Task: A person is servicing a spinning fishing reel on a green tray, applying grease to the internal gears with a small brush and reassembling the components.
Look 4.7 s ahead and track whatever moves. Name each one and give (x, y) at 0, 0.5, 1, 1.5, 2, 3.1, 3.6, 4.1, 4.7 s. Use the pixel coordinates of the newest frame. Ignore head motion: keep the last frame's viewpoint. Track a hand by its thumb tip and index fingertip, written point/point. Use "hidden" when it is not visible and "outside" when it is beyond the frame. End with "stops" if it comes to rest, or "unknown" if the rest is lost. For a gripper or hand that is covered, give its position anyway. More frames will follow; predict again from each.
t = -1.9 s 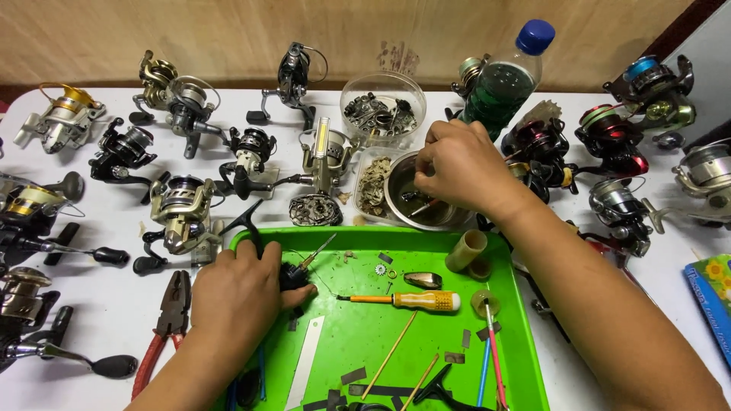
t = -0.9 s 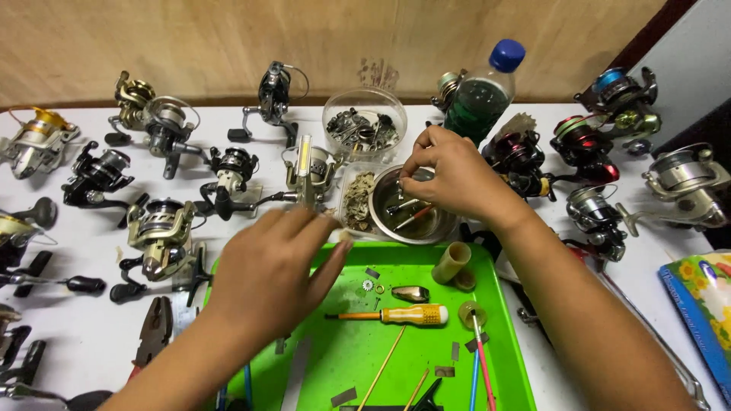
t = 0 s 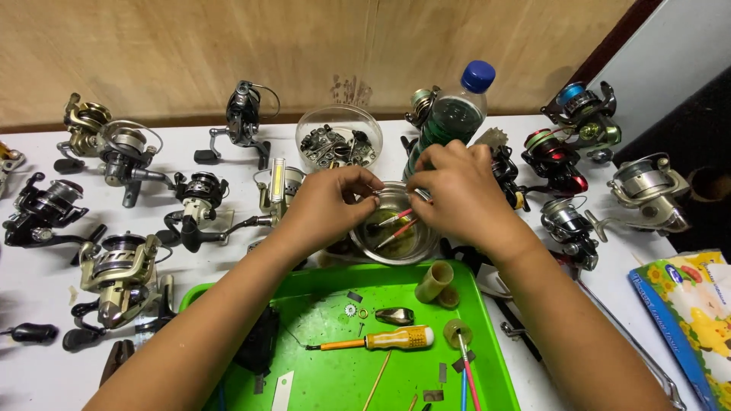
red-handled brush with dark bristles: (399, 216) (399, 216) (404, 215) (425, 197) (448, 181) (440, 189) (437, 192) (433, 199) (450, 192)
left hand: (374, 202)/(379, 191) (370, 202)/(374, 196) (365, 202)/(369, 196) (366, 201)/(369, 195) (367, 202)/(369, 196) (372, 209)/(371, 205) (372, 210)/(371, 208) (372, 209)/(371, 204) (372, 199)/(371, 200)
right hand: (413, 198)/(418, 194) (400, 208)/(412, 205) (420, 206)/(423, 208) (416, 203)/(413, 196) (441, 183)/(443, 173) (427, 188)/(432, 184) (424, 193)/(427, 188) (417, 198)/(418, 195) (437, 187)/(438, 188)

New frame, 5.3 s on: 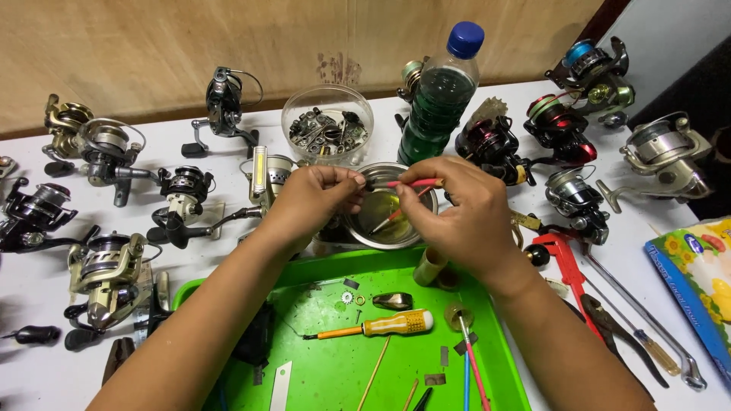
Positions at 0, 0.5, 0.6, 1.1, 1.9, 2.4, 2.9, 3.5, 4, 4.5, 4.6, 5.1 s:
left hand: (362, 182)/(365, 184) (362, 181)/(365, 183) (362, 180)/(365, 181) (364, 182)/(366, 181) (366, 186)/(366, 184) (364, 189)/(365, 185) (363, 189)/(367, 181) (367, 196)/(368, 191) (365, 195)/(369, 187) (359, 193)/(363, 186) (358, 193)/(360, 188) (351, 193)/(354, 188)
right hand: (403, 183)/(402, 182) (405, 186)/(403, 184) (410, 182)/(407, 179) (408, 185)/(405, 185) (407, 182)/(406, 180) (414, 178)/(413, 177) (418, 177)/(417, 175) (409, 178)/(411, 174) (410, 174)/(415, 170) (413, 186)/(414, 160) (410, 182)/(412, 158) (424, 156)/(419, 149)

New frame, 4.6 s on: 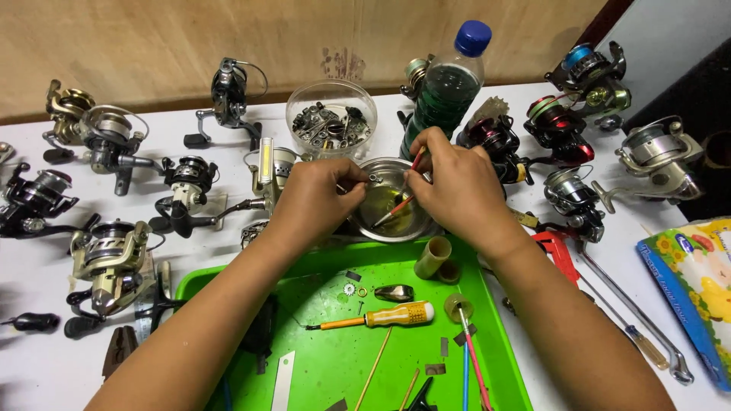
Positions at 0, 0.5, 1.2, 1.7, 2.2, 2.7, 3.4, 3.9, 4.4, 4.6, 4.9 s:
small metal reel part: (375, 180) (368, 183) (340, 183) (327, 174) (315, 169) (310, 154) hidden hidden hidden hidden hidden
red-handled brush with dark bristles: (413, 169) (397, 179) (401, 201) (429, 189) stops
small dirty rag: hidden hidden (305, 228) (305, 228) (292, 197) (275, 206) (285, 189) (280, 195) stops
left hand: (362, 187)/(364, 182) (356, 186)/(358, 181) (328, 186)/(335, 181) (317, 180)/(319, 180) (304, 177)/(309, 174) (303, 162)/(309, 154) (322, 161)/(329, 162) (323, 161)/(331, 166) (321, 167)/(325, 163) stops
right hand: (414, 177)/(416, 153) (428, 151)/(423, 144) (441, 152)/(444, 152) (342, 172)/(339, 169) (328, 163)/(336, 167) (342, 162)/(335, 159) (325, 163)/(320, 155) (334, 169)/(325, 164) (331, 172)/(327, 168) (339, 148)/(336, 147) (345, 155)/(339, 148)

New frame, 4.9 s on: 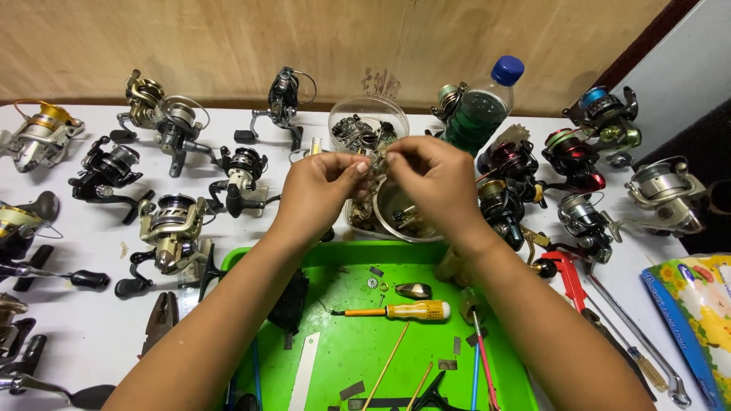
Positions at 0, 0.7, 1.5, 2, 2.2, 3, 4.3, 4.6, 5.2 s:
small dirty rag: (379, 163) (377, 166) (388, 167) (389, 174) (393, 179) (410, 179) (415, 179) stops
left hand: (365, 164)/(368, 163) (366, 167)/(372, 156) (384, 183)/(389, 159) (383, 185)/(389, 171) (385, 189)/(390, 173) (388, 189)/(393, 175) (397, 194)/(397, 175) (399, 198)/(397, 171) (390, 194)/(398, 175)
right hand: (392, 156)/(388, 149) (383, 175)/(376, 166) (397, 179)/(387, 170) (398, 187)/(391, 184) (398, 192)/(396, 191) (403, 197)/(405, 181) (409, 188)/(407, 181) (406, 187)/(407, 181) (412, 193)/(406, 188)

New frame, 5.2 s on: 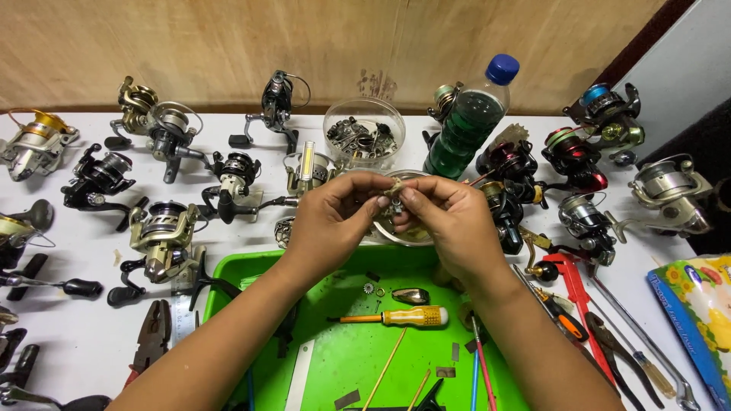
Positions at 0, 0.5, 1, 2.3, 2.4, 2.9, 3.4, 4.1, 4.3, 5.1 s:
small metal reel part: (393, 203) (392, 194) (384, 190) (386, 193) (382, 189) (363, 178) (342, 159) (350, 149) (360, 160) (354, 276)
small dirty rag: (395, 191) (393, 184) (385, 201) (390, 198) (394, 196) (394, 191) (354, 190) (355, 204) stops
left hand: (382, 199)/(390, 179) (386, 199)/(388, 183) (380, 195)/(387, 184) (382, 194)/(385, 183) (379, 191)/(383, 181) (354, 176)/(360, 167) (332, 160)/(335, 139) (342, 157)/(338, 128) (361, 174)/(355, 126) (335, 285)/(322, 236)
right hand: (405, 197)/(400, 192) (405, 193)/(402, 172) (395, 199)/(392, 185) (399, 198)/(400, 186) (407, 187)/(410, 174) (408, 186)/(412, 163) (358, 174)/(352, 160) (367, 151)/(360, 143) (381, 178)/(372, 147) (379, 276)/(369, 259)

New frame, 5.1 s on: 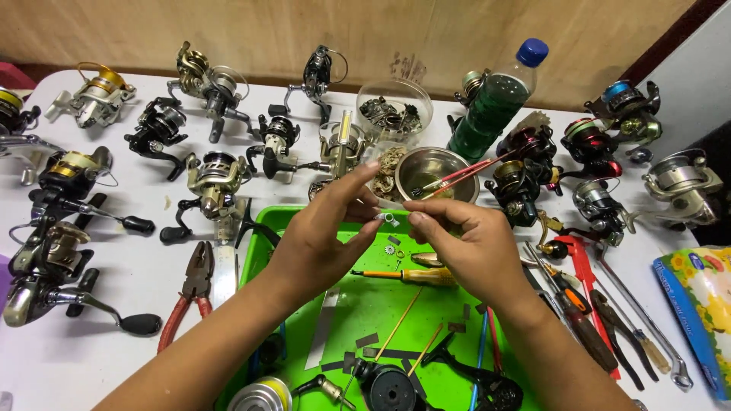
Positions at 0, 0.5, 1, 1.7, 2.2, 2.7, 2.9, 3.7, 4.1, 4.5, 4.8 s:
black reel body with shaft: hidden hidden (319, 245) (320, 245) (371, 197) (368, 220) (367, 220) (365, 216) (365, 217) (366, 222) (366, 224)
small metal reel part: (389, 218) (388, 226) (386, 232) (402, 218) (421, 209) (408, 224) (415, 221) (411, 217) (386, 227) (381, 225) (379, 228)
left hand: (374, 223)/(372, 171) (352, 217)/(364, 203) (329, 260)/(299, 234) (330, 261)/(307, 237) (375, 224)/(377, 178) (368, 244)/(381, 199) (369, 242)/(380, 199) (363, 240)/(373, 194) (369, 240)/(374, 194) (374, 243)/(380, 200) (374, 243)/(382, 201)
right hand: (412, 218)/(404, 206) (396, 231)/(389, 221) (397, 236)/(396, 233) (411, 221)/(407, 217) (429, 210)/(425, 199) (415, 229)/(413, 214) (421, 224)/(415, 211) (411, 233)/(411, 207) (392, 239)/(393, 228) (383, 238)/(382, 228) (383, 236)/(381, 225)

